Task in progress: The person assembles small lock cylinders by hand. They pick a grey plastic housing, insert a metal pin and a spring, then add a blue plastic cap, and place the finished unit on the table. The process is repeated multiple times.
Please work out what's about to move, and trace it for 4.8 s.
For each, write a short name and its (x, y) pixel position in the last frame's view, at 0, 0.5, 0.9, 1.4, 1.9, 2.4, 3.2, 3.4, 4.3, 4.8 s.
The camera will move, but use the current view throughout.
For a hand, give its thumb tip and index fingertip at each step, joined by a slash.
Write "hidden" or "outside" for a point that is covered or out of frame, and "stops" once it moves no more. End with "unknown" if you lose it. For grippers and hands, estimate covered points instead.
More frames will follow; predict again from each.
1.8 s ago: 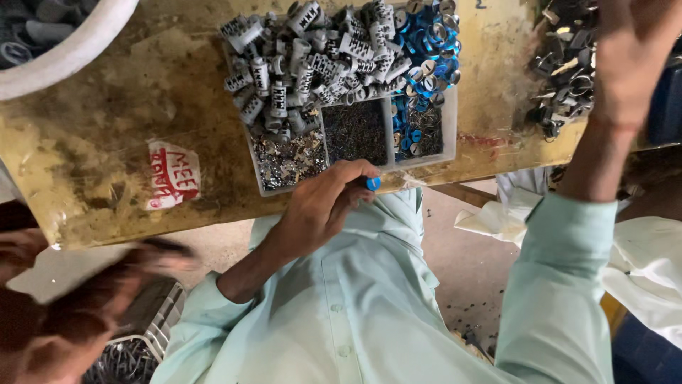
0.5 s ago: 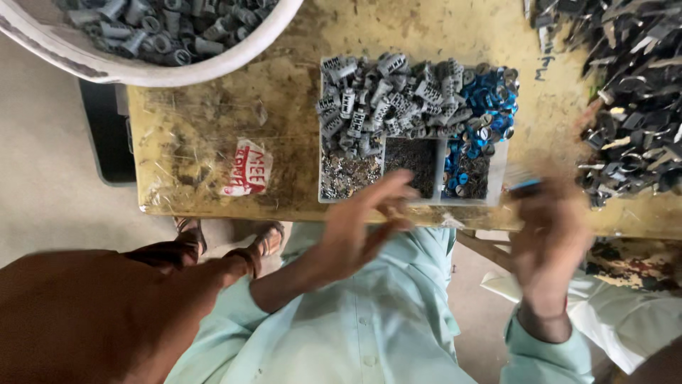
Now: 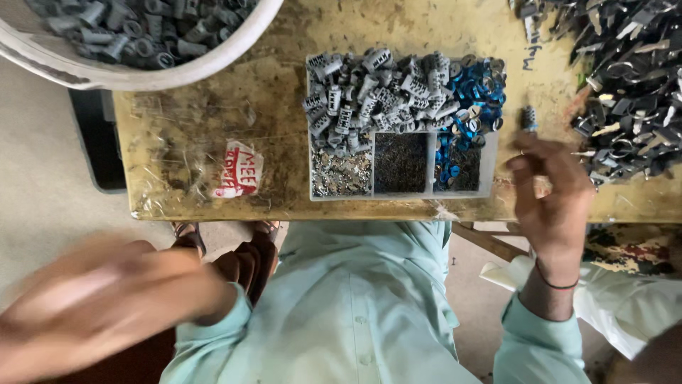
black-headed keys on a ring: (525, 169) (530, 153) stops
tiny metal piece with pin and spring: hidden hidden (330, 188) (392, 196) (406, 204) (403, 208) (404, 232) (407, 244) (405, 230) (413, 227)
left hand: (107, 238)/(53, 212) (327, 191)/(327, 184) (331, 195)/(325, 187) (386, 198)/(388, 185) (399, 209)/(401, 195) (397, 216)/(395, 203) (395, 234)/(401, 227) (398, 247)/(403, 240) (400, 235)/(404, 226) (407, 229)/(413, 224)
right hand: (518, 160)/(518, 140) (410, 182)/(413, 176) (411, 183)/(415, 172) (418, 203)/(418, 194) (415, 207)/(419, 198) (406, 208)/(409, 199) (407, 233)/(428, 201) (413, 246)/(412, 210) (484, 177)/(486, 175) (421, 241)/(430, 229)

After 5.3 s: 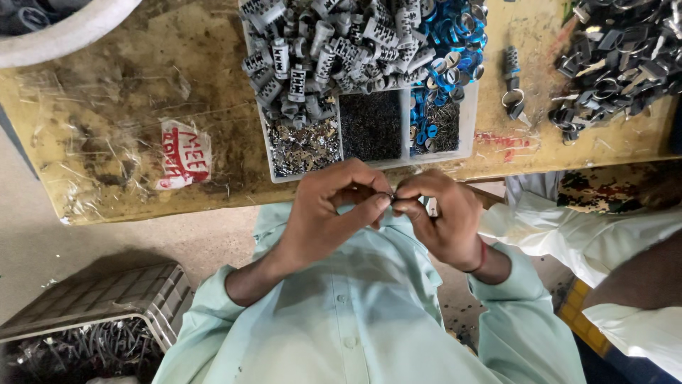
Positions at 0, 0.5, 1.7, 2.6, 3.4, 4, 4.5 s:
tiny metal piece with pin and spring: (391, 197) (380, 200) (365, 194) (364, 193) (364, 194) (361, 196) (358, 200)
left hand: (383, 201)/(387, 193) (377, 206)/(382, 201) (359, 199)/(361, 196) (358, 197)/(360, 193) (359, 199)/(360, 195) (357, 201)/(359, 196) (353, 203)/(355, 197)
right hand: (393, 197)/(404, 186) (390, 198)/(389, 197) (547, 172)/(535, 169) (427, 154)/(417, 134) (406, 128)/(404, 123) (494, 175)/(492, 169) (493, 138)/(482, 147)

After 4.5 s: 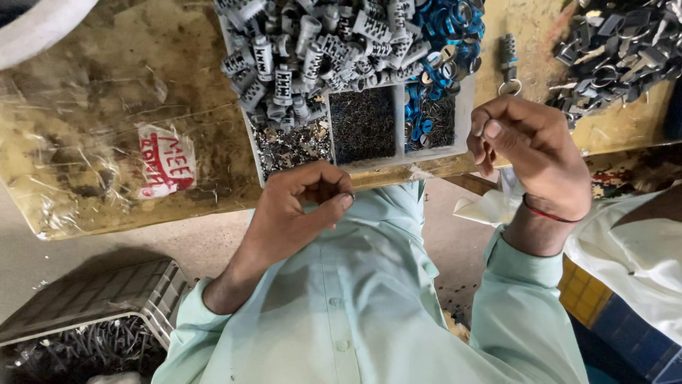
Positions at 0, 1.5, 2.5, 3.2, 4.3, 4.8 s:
tiny metal piece with pin and spring: (352, 196) (353, 197) (354, 199) (356, 190) (359, 239) (359, 229)
left hand: (347, 201)/(349, 194) (349, 200)/(349, 196) (349, 203)/(351, 197) (348, 191)/(355, 188) (353, 245)/(357, 235) (355, 231)/(356, 222)
right hand: (490, 127)/(478, 137) (361, 135)/(347, 119) (433, 140)/(428, 140) (444, 131)/(442, 112) (364, 109)/(377, 87) (393, 145)/(400, 119)

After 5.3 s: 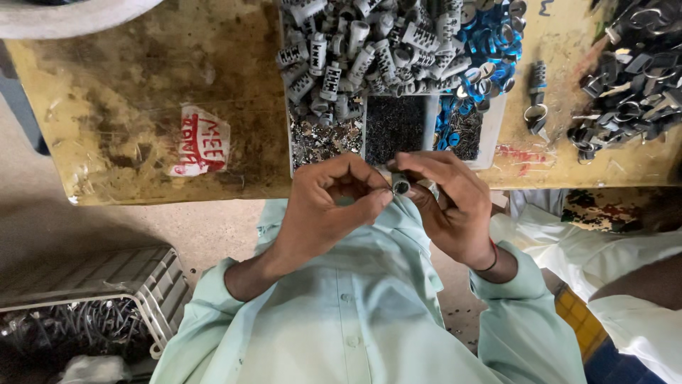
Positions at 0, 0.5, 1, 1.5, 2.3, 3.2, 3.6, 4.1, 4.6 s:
grey lock cylinder with blue cap: (538, 76) (538, 76) (538, 76) (538, 76) (538, 76) (497, 160) (420, 162) hidden hidden
black-headed keys on a ring: (536, 114) (536, 114) (536, 114) (536, 114) (536, 114) (475, 185) (425, 194) (413, 205) hidden
grey slotted lock housing: (400, 185) (391, 192) (391, 206) (400, 200) (404, 194) (412, 198) (399, 203) (399, 209) hidden
blue lock cap: hidden hidden hidden (467, 161) hidden (418, 200) (406, 205) hidden hidden
left hand: (382, 196)/(380, 192) (383, 196)/(376, 192) (385, 212)/(388, 204) (389, 211)/(397, 207) (392, 207)/(408, 188) (411, 208)/(420, 185) (399, 217)/(409, 192) (397, 223)/(400, 210) (312, 160)/(319, 148)
right hand: (407, 180)/(402, 165) (413, 186)/(398, 180) (443, 158)/(443, 153) (479, 157)/(483, 144) (401, 210)/(421, 177) (473, 189)/(503, 179) (402, 241)/(435, 198) (406, 247)/(414, 198) (402, 147)/(401, 132)

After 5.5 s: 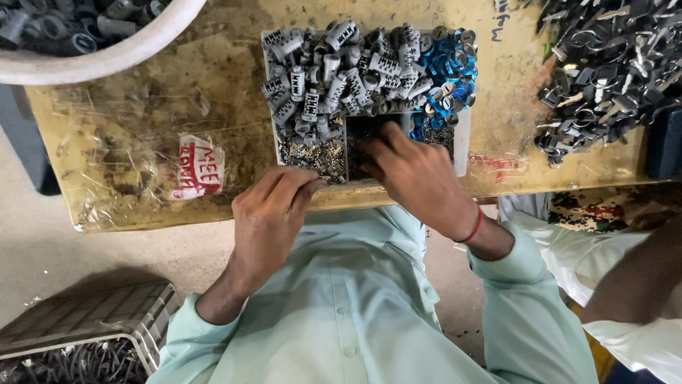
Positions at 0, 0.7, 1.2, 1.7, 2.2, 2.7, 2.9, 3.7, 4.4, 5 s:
tiny metal piece with pin and spring: (322, 180) (369, 179) (385, 183) (378, 192) (369, 186) (373, 192) (382, 191) (389, 196) (378, 207) (379, 200)
left hand: (318, 184)/(313, 174) (361, 182)/(364, 171) (374, 186)/(383, 170) (372, 194)/(372, 182) (366, 187)/(368, 177) (367, 196)/(369, 188) (378, 196)/(379, 187) (381, 197)/(386, 188) (372, 208)/(376, 206) (373, 200)/(374, 198)
right hand: (371, 165)/(375, 150) (390, 168)/(389, 159) (393, 184)/(391, 184) (383, 187)/(394, 167) (448, 157)/(454, 148) (464, 155)/(466, 152) (443, 166)/(441, 161) (397, 202)/(403, 193) (404, 176)/(405, 158) (395, 191)/(384, 172)

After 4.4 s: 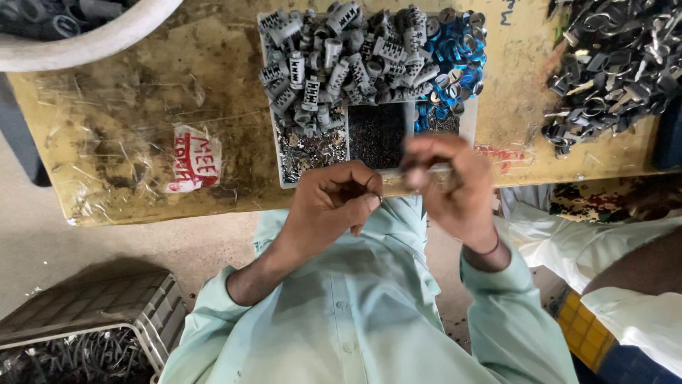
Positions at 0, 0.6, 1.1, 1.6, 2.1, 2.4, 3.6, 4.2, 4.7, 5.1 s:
grey slotted lock housing: hidden (393, 182) (380, 186) (388, 192) (387, 202) (388, 200) (377, 208) (372, 189) (369, 185) (364, 171)
blue lock cap: hidden hidden hidden hidden (443, 87) (468, 106) (382, 209) (379, 191) (377, 186) (373, 172)
single black-headed key: hidden hidden hidden hidden hidden hidden hidden (525, 24) outside outside
left hand: (375, 199)/(378, 197) (376, 192)/(377, 189) (369, 190)/(365, 188) (380, 194)/(381, 180) (380, 209)/(384, 199) (381, 207)/(386, 197) (376, 218)/(390, 193) (370, 199)/(382, 180) (368, 193)/(379, 177) (364, 179)/(371, 161)
right hand: (408, 167)/(410, 148) (398, 182)/(387, 163) (403, 190)/(381, 173) (389, 205)/(385, 168) (449, 86)/(456, 83) (467, 102)/(466, 94) (386, 206)/(379, 177) (547, 48)/(525, 41) (513, 83)/(518, 64) (510, 89)/(524, 60)

